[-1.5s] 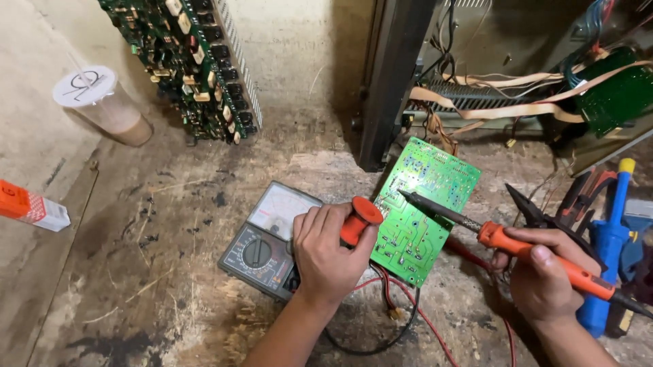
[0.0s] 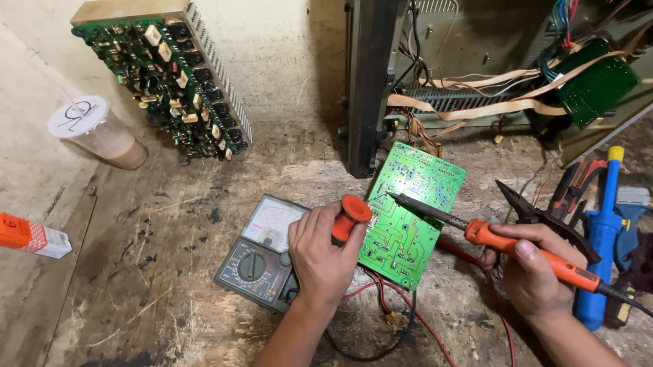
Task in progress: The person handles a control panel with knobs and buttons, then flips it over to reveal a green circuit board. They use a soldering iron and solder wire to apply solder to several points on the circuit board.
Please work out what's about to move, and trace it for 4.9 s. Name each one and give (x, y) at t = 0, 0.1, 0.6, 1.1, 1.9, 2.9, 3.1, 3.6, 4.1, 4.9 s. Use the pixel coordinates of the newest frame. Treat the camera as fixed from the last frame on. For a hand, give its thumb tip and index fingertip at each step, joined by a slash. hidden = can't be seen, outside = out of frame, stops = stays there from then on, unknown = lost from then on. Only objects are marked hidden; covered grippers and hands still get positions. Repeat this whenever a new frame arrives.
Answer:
orange solder wire spool: (350, 217) (350, 216) (347, 212) (354, 211) (349, 208) (361, 205) (360, 205) (363, 205) (364, 205) (370, 206)
left hand: (359, 221)/(342, 211) (360, 219)/(343, 209) (360, 215)/(341, 204) (365, 217)/(348, 203) (362, 212)/(343, 199) (372, 210)/(354, 199) (372, 210)/(353, 200) (373, 209)/(356, 197) (372, 209)/(359, 196) (375, 211)/(366, 195)

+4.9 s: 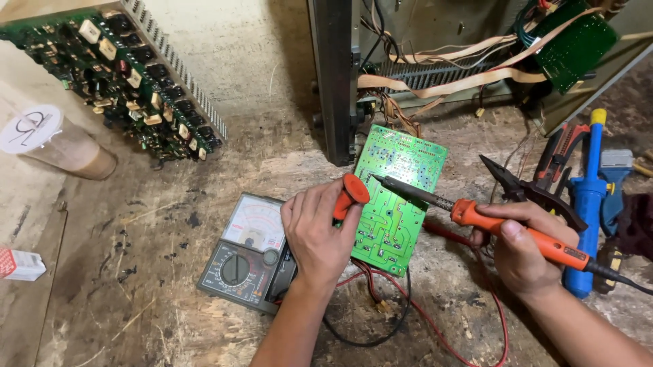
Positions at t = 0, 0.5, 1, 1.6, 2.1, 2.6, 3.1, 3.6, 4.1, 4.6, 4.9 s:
orange soldering iron: (480, 218) (504, 209) (649, 248) (527, 250) (619, 196) (515, 181) (499, 186) stops
orange solder wire spool: (349, 196) (324, 188) (321, 198) (363, 227) (343, 208) (344, 178) (349, 176) (351, 177) stops
light green circuit board: (394, 199) (394, 199) (394, 199) (420, 219) (416, 202) stops
left hand: (355, 200)/(344, 185) (338, 193)/(318, 183) (334, 197)/(329, 189) (376, 223)/(366, 213) (358, 210)/(351, 199) (357, 180)/(337, 172) (360, 180)/(341, 167) (361, 182)/(344, 169) stops
right hand: (504, 225)/(487, 209) (534, 222)/(517, 202) outside (471, 265)/(506, 228) (652, 244)/(616, 192) (542, 188)/(527, 170) (532, 190)/(513, 181) (535, 190)/(515, 181) (532, 188)/(515, 181) (532, 186)/(514, 177) (530, 186)/(510, 177)

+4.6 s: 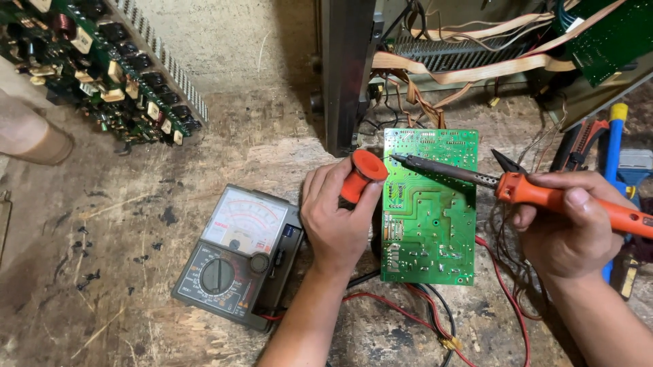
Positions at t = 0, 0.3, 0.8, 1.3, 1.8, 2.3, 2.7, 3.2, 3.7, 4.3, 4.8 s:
orange soldering iron: (527, 192) (527, 192) (528, 193) (546, 193) (519, 227) (523, 212) (529, 213) (521, 213) (503, 240) (492, 247) (458, 265)
orange solder wire spool: (362, 174) (364, 174) (359, 174) (357, 181) (462, 253) (471, 257) (452, 288) (332, 192) (347, 196) stops
left hand: (376, 181)/(356, 163) (375, 181)/(357, 164) (374, 180)/(353, 162) (375, 181)/(356, 162) (498, 270)/(467, 220) (511, 282)/(482, 225) (483, 280)/(496, 291) (352, 171)/(349, 173) (361, 173)/(362, 181) stops
right hand: (572, 194)/(546, 181) (571, 195)/(543, 182) (571, 193)/(544, 182) (596, 225)/(562, 191) (497, 254)/(518, 231) (509, 232)/(527, 216) (515, 231)/(533, 217) (540, 246)/(530, 207) (528, 258)/(514, 234) (505, 272)/(496, 245) (438, 291)/(456, 267)

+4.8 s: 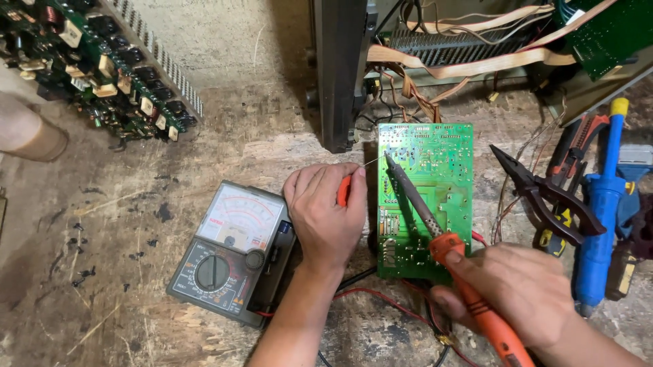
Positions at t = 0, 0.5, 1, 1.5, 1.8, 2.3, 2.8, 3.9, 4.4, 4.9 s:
orange soldering iron: (454, 261) (434, 268) (437, 270) (451, 272) (442, 280) (433, 274) stops
right hand: (434, 287)/(452, 262) (424, 282)/(416, 267) (422, 281)/(418, 265) (430, 333)/(439, 267) (423, 308)/(429, 273) (420, 301)/(421, 268) (421, 304)/(426, 268) (426, 306)/(430, 270) stops

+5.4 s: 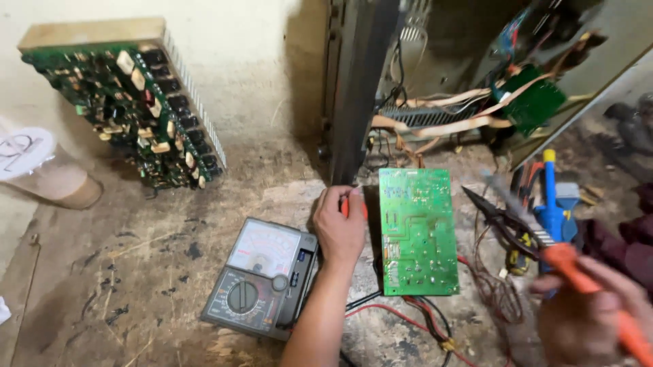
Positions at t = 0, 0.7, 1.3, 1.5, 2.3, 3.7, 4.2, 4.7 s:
orange soldering iron: (567, 265) outside (502, 204) (498, 205) (502, 205) (500, 210) stops
orange solder wire spool: (352, 207) (368, 240) (375, 235) stops
left hand: (354, 193)/(355, 195) (374, 210)/(373, 204) (384, 210)/(384, 213) stops
right hand: (605, 306)/(584, 260) outside (518, 201)/(509, 200) (513, 202)/(502, 200) (519, 202)/(507, 200) (514, 208)/(502, 205) stops

